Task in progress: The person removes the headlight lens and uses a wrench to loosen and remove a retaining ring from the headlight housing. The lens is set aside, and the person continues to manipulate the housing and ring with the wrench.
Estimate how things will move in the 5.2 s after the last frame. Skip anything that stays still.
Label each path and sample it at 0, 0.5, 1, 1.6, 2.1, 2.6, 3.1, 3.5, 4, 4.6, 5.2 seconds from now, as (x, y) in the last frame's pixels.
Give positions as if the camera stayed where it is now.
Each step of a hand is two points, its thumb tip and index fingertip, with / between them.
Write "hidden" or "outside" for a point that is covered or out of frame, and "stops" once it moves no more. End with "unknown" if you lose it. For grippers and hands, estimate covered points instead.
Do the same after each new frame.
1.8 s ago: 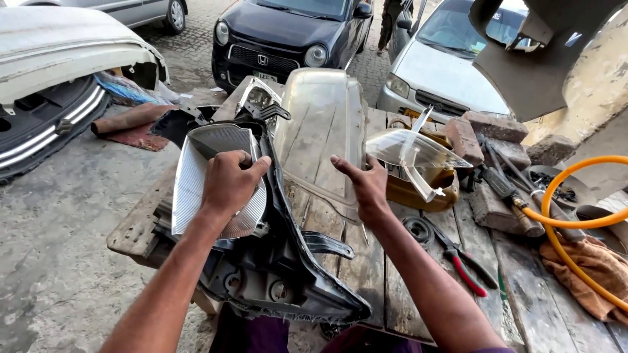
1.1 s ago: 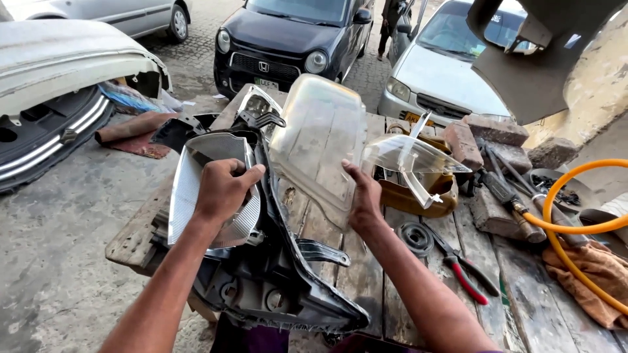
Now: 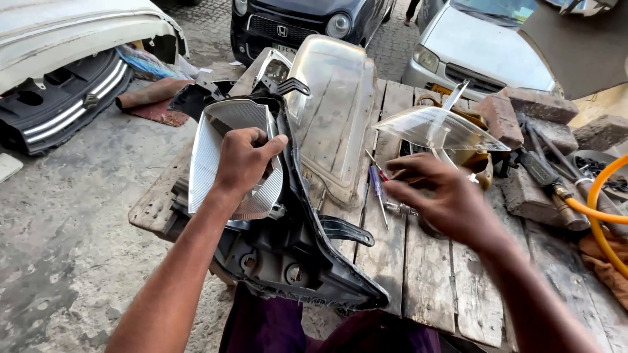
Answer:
black headlight housing with reflector: (267, 208) (266, 210) (269, 208) (271, 207) (270, 206) (267, 209) (270, 207) (270, 186) stops
small clear ribbed indicator lens: (442, 130) (442, 130) (442, 130) (433, 127) (474, 99) (511, 170) (549, 202) stops
chrome trim strip: (437, 145) (437, 145) (437, 145) (437, 145) (437, 145) (437, 145) (437, 145) (441, 145) (453, 119) (386, 130) (383, 149)
left hand: (282, 138)/(276, 152) (284, 139)/(266, 161) (285, 139)/(270, 161) (285, 138)/(278, 155) (282, 138)/(276, 154) (283, 138)/(276, 155) (284, 137)/(277, 153) stops
right hand: (390, 192)/(388, 168) (523, 139)/(523, 151) (480, 134)/(478, 145) (449, 149)/(458, 117) (454, 139)/(495, 101) (474, 184)/(525, 179) (469, 106)/(480, 122) (416, 126)/(425, 128) (457, 115)/(455, 117) (388, 113)/(387, 115) (418, 110)/(420, 114)

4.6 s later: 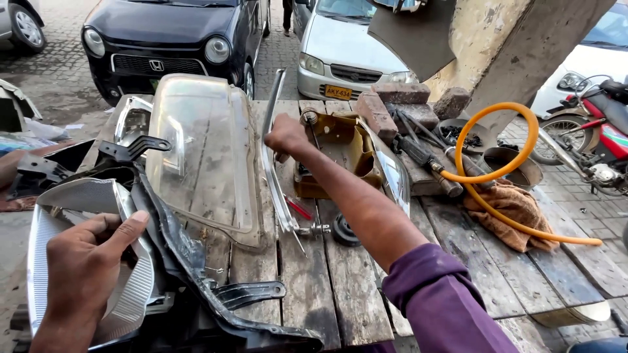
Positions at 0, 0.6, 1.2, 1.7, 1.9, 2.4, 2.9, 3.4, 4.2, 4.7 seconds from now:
black headlight housing with reflector: (152, 275) (152, 272) (151, 274) (164, 291) (167, 300) (168, 293) (140, 281) (134, 289) (132, 275) (135, 279)
chrome trim strip: (269, 162) (272, 185) stops
black T-handle socket wrench: (314, 137) (314, 137) (324, 153) (356, 150) (388, 169) (340, 272) (328, 327) (337, 290) (342, 175) hidden
left hand: (143, 215)/(141, 222) (143, 215)/(142, 227) (143, 214)/(141, 229) (148, 211)/(139, 244) (179, 204)/(138, 233) (142, 195)/(111, 205) (91, 198)/(96, 207) (98, 191)/(96, 196) (104, 187)/(103, 182) (106, 188)/(103, 195)
right hand: (270, 140)/(270, 143) (298, 129)/(301, 134) (318, 149)/(322, 153) (376, 92)/(371, 121) (391, 126)/(386, 138) (386, 224)/(360, 226) (369, 294)/(348, 293) (382, 269)/(362, 269) (358, 178)/(340, 176) (299, 163)/(300, 158)

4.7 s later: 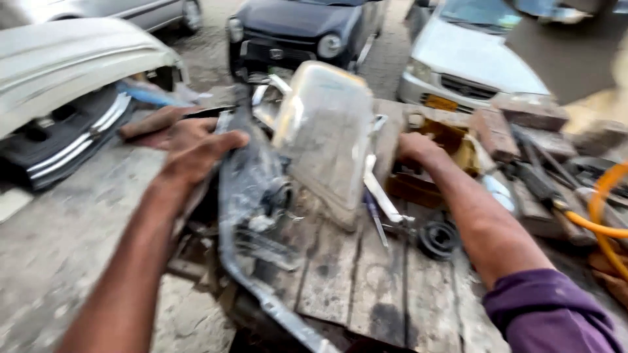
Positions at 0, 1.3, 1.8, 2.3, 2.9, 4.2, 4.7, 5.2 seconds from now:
black headlight housing with reflector: (253, 216) (244, 222) (236, 220) (237, 218) (250, 216) (230, 211) (205, 207) (207, 207)
small silver spanner: hidden (309, 229) (287, 223) (273, 216) (267, 219) (283, 230) (253, 223) (243, 227)
left hand: (255, 139)/(247, 146) (240, 138)/(231, 146) (235, 131)/(221, 141) (242, 133)/(236, 132) (239, 136)/(235, 137) (192, 128)/(194, 120) (174, 123)/(166, 134) (192, 101)/(159, 125)
right hand: (396, 164)/(398, 159) (299, 240)/(303, 228) (281, 233)/(284, 225) (263, 226)/(273, 216) (270, 221)/(266, 221) (296, 251)/(291, 225) (271, 226)/(268, 214) (261, 234)/(259, 224)

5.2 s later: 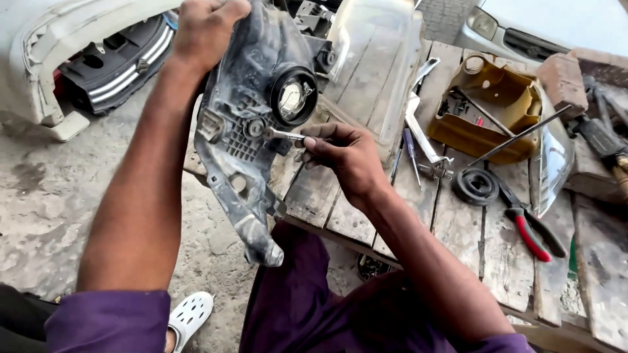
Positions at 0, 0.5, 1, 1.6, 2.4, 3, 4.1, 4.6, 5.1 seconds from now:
black headlight housing with reflector: (253, 120) (251, 119) (254, 124) (271, 112) (269, 122) (258, 122) (265, 118) (263, 118) (259, 124)
small silver spanner: (289, 135) (278, 133) (276, 119) (286, 105) (289, 131) (250, 123) (292, 133) (288, 132) (281, 131)
left hand: (246, 7)/(216, 28) (245, 5)/(219, 25) (263, 17)/(252, 39) (268, 8)/(257, 11) (252, 10)/(241, 15) (256, 14)/(252, 23) (222, 3)/(225, 37) (222, 7)/(213, 39) (229, 14)/(226, 41)
right hand: (305, 143)/(303, 135) (291, 139)/(294, 140) (293, 103)/(286, 102) (283, 107)/(292, 95) (303, 132)/(307, 123) (255, 121)/(259, 126) (304, 136)/(304, 133) (300, 143)/(302, 136) (296, 136)/(298, 131)

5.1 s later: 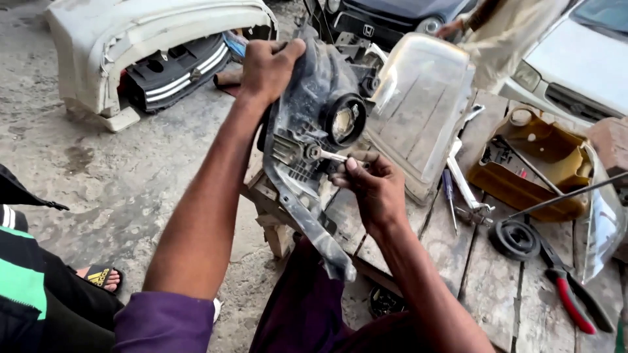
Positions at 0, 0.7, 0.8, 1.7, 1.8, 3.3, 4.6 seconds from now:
left hand: (303, 47)/(295, 70) (310, 46)/(309, 65) (309, 47)/(302, 70) (284, 46)/(276, 75) (280, 46)/(274, 73) (324, 52)/(316, 62) (305, 49)/(303, 69)
right hand: (347, 164)/(349, 159) (360, 158)/(359, 153) (351, 163)/(352, 159) (344, 168)/(344, 169) (342, 169)/(342, 172) (347, 143)/(345, 144) (345, 152)/(346, 146)

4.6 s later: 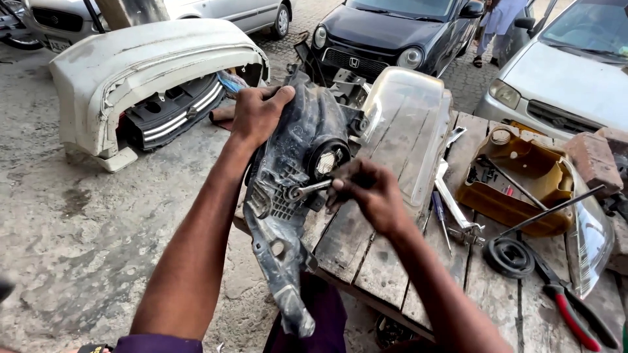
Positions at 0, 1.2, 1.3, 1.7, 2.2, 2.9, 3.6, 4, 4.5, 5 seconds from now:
black headlight housing with reflector: (292, 184) (297, 178) (296, 178) (288, 177) (289, 179) (303, 178) (303, 177) (305, 181) stops
small silver spanner: (316, 186) (321, 192) (321, 192) (321, 179) (334, 172) (327, 185) (355, 187) (332, 192) (326, 189) (327, 179)
left hand: (292, 89)/(290, 107) (282, 87)/(279, 111) (283, 87)/(279, 111) (282, 88)/(260, 110) (281, 87)/(265, 114) (288, 86)/(282, 110) (289, 87)/(286, 111) (288, 82)/(277, 113) (294, 83)/(285, 113) (301, 83)/(285, 112)
right hand: (332, 183)/(333, 176) (335, 198)/(334, 196) (334, 197)/(333, 196) (335, 174)/(342, 174) (353, 171)/(355, 169) (340, 184)/(340, 182) (368, 188)/(364, 185) (347, 195)/(343, 194) (340, 188)/(340, 182) (339, 177)/(334, 173)

